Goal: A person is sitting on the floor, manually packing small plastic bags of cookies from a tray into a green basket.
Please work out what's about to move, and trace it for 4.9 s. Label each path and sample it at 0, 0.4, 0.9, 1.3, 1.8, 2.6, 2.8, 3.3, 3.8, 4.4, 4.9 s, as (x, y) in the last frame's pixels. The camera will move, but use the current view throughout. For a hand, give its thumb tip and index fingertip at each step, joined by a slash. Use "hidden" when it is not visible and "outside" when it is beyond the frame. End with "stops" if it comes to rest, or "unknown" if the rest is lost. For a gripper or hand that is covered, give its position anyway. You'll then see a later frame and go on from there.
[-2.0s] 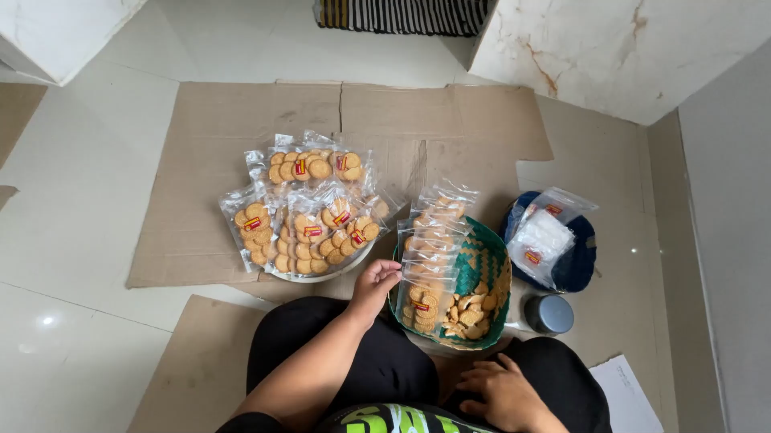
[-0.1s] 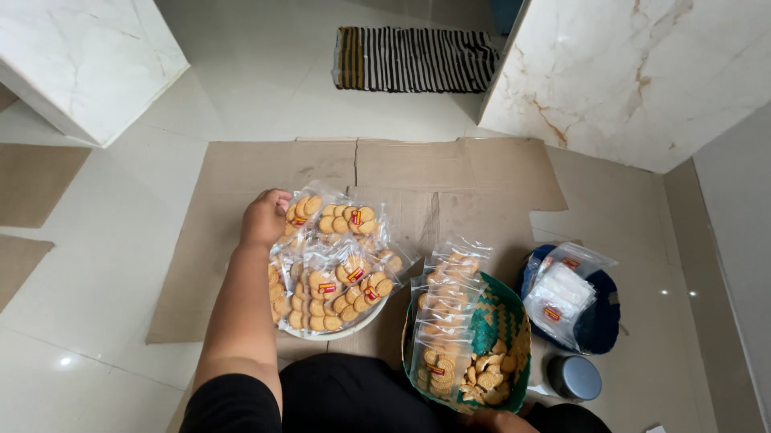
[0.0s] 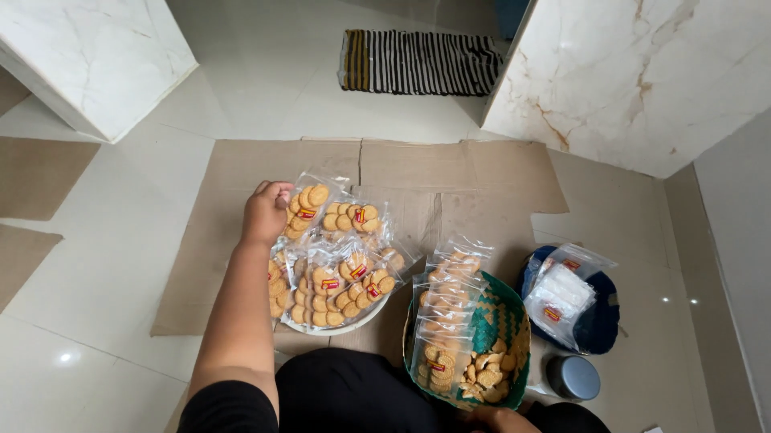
clear bag of round cookies: (306, 208) (397, 299) (432, 393) (432, 403) (432, 408) (429, 417) (430, 413) (439, 406) (436, 410) stops
clear bag of round cookies: (278, 286) (278, 286) (278, 286) (278, 286) (278, 286) (278, 286) (278, 286) (211, 304) (212, 316) (268, 267) (263, 277)
left hand: (279, 200)/(292, 189) (366, 287)/(369, 273) (444, 404)/(441, 373) (441, 419)/(443, 385) (440, 425)/(442, 391) (406, 369)/(409, 350) (301, 312)/(300, 299) (226, 330)/(183, 332) (200, 342)/(202, 340) (255, 288)/(255, 285) (241, 287)/(227, 278)
right hand: (479, 431)/(467, 424) (467, 402)/(461, 396) (449, 385)/(480, 335) (462, 386)/(464, 367) (464, 407)/(468, 390) (461, 404)/(462, 401) (468, 396)/(467, 393) (475, 385)/(474, 380) (470, 388)/(469, 384) stops

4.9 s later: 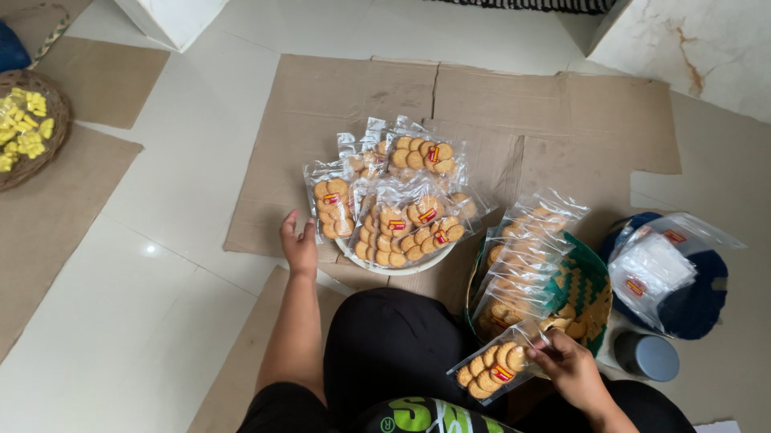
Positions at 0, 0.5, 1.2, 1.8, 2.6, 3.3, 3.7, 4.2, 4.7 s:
clear bag of round cookies: (493, 368) (515, 371) (496, 381) (498, 380) stops
left hand: (310, 223)/(297, 212) (531, 372)/(538, 331) (508, 341)/(512, 333) (506, 330)/(512, 332) (507, 337)/(510, 333) (501, 329)/(505, 325) (507, 337)/(504, 332) (504, 344)/(506, 337) (506, 333)/(504, 333)
right hand: (532, 356)/(533, 354) (550, 364)/(548, 361) (525, 334)/(522, 342) (521, 341)/(518, 343) (525, 337)/(524, 340) (539, 336)/(532, 340) (522, 337)/(520, 339) (510, 344)/(513, 345) (520, 338)/(522, 343)

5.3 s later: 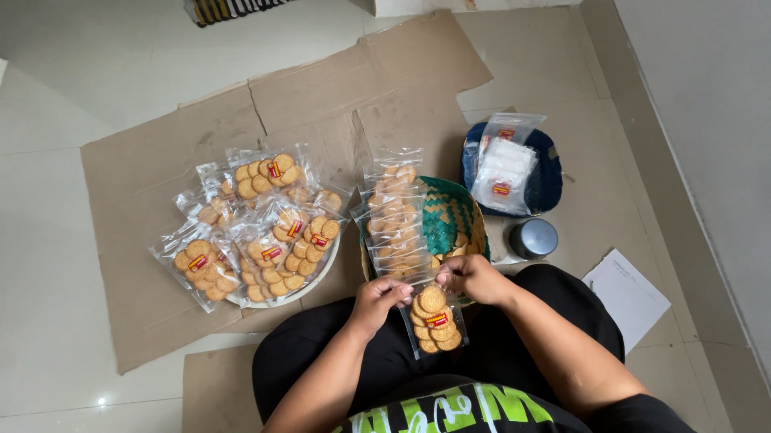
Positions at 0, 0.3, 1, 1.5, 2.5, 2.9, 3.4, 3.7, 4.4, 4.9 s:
clear bag of round cookies: (435, 319) (432, 306) (459, 247) (447, 206) (440, 195) stops
clear bag of round cookies: (267, 174) (267, 174) (267, 174) (267, 174) (267, 174) (267, 174) (282, 161) (274, 167) (340, 239) (415, 296)
left hand: (412, 287)/(411, 291) (403, 265)/(412, 262) (354, 245)/(365, 251) (361, 261)/(361, 257) (306, 246)/(307, 239) (247, 210)/(245, 204) (291, 167)/(282, 137) (286, 172)/(282, 134) (295, 210)/(293, 218) (396, 256)/(394, 256)
right hand: (437, 281)/(442, 288) (425, 253)/(429, 260) (482, 196)/(478, 203) (466, 189)/(465, 193) (481, 227)/(479, 214) (482, 227)/(483, 220) (485, 217)/(485, 213) (484, 217)/(485, 211) (469, 220)/(471, 216) (411, 253)/(417, 255)

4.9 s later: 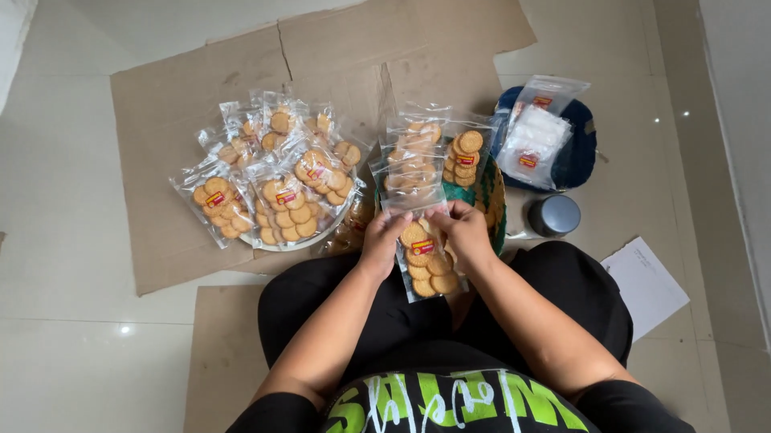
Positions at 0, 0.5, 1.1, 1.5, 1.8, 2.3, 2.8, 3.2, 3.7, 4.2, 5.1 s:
clear bag of round cookies: (426, 256) (417, 271) (420, 266) (420, 269) (421, 266) (421, 272) (404, 256) (397, 266) (406, 262) stops
left hand: (412, 214)/(410, 214) (407, 234)/(409, 228) (400, 227)/(403, 227) (404, 232)/(405, 228) (393, 222)/(403, 224) (411, 238)/(411, 233) (377, 218)/(381, 218) (379, 220)/(380, 220) (383, 220)/(385, 219) stops
right hand: (427, 213)/(433, 216) (410, 238)/(416, 232) (426, 217)/(427, 226) (411, 233)/(422, 220) (425, 221)/(428, 212) (416, 230)/(426, 217) (453, 205)/(459, 203) (450, 251)/(454, 252) (442, 246)/(444, 244) (454, 257)/(454, 257) (515, 391)/(502, 391)

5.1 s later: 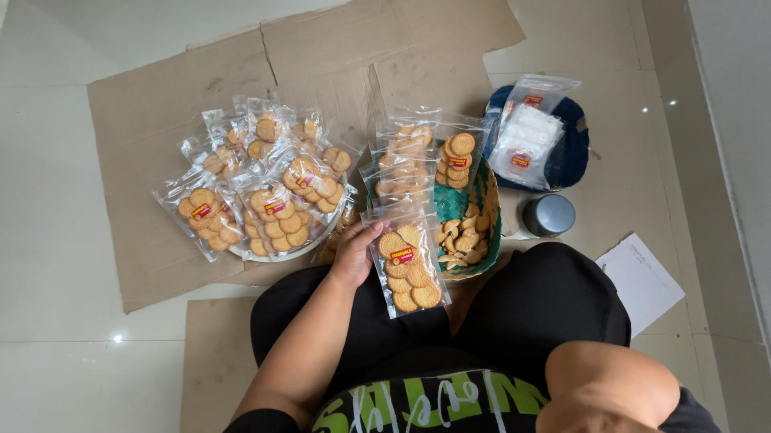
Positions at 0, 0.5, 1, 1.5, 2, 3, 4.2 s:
clear bag of round cookies: (407, 266) (411, 268) (412, 277) (418, 279) (419, 281) (436, 267) (465, 236)
left hand: (381, 224)/(385, 222) (384, 226)/(386, 223) (397, 234)/(399, 230) (401, 236)/(403, 235) (407, 244)/(406, 240) (402, 239)/(405, 241) (343, 241)/(342, 235)
right hand: (541, 431)/(525, 429) (428, 222)/(431, 217) (409, 240)/(413, 232) (414, 234)/(421, 232) (407, 242)/(416, 224) (430, 223)/(431, 213) (484, 186)/(491, 179)

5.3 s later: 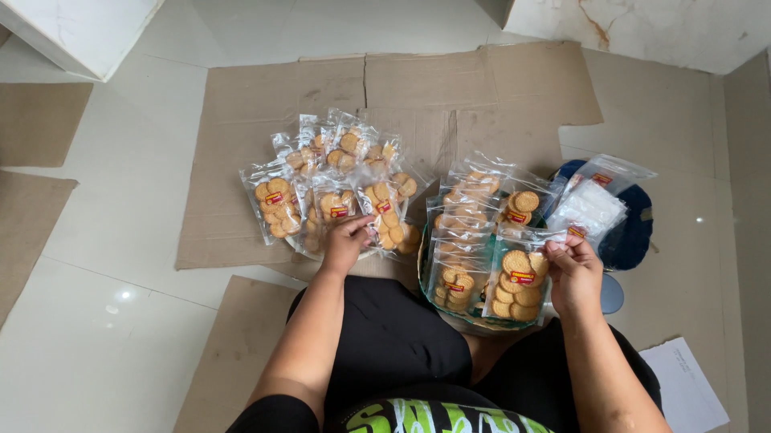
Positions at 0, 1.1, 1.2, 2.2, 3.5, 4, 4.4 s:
clear bag of round cookies: (519, 284) (518, 285) (517, 283) (458, 326) (453, 322) stops
clear bag of round cookies: (387, 219) (407, 225) stops
left hand: (366, 232)/(371, 217) (363, 243)/(363, 252) (368, 230)/(370, 233) (458, 288)/(459, 285) (456, 275)/(460, 275) (452, 268)/(462, 276) (451, 268)/(457, 270)
right hand: (552, 241)/(560, 238) (548, 243)/(556, 238) (548, 242)/(556, 237) (463, 281)/(466, 277) (464, 278)/(467, 283) (479, 267)/(479, 272) (470, 273)/(468, 279)

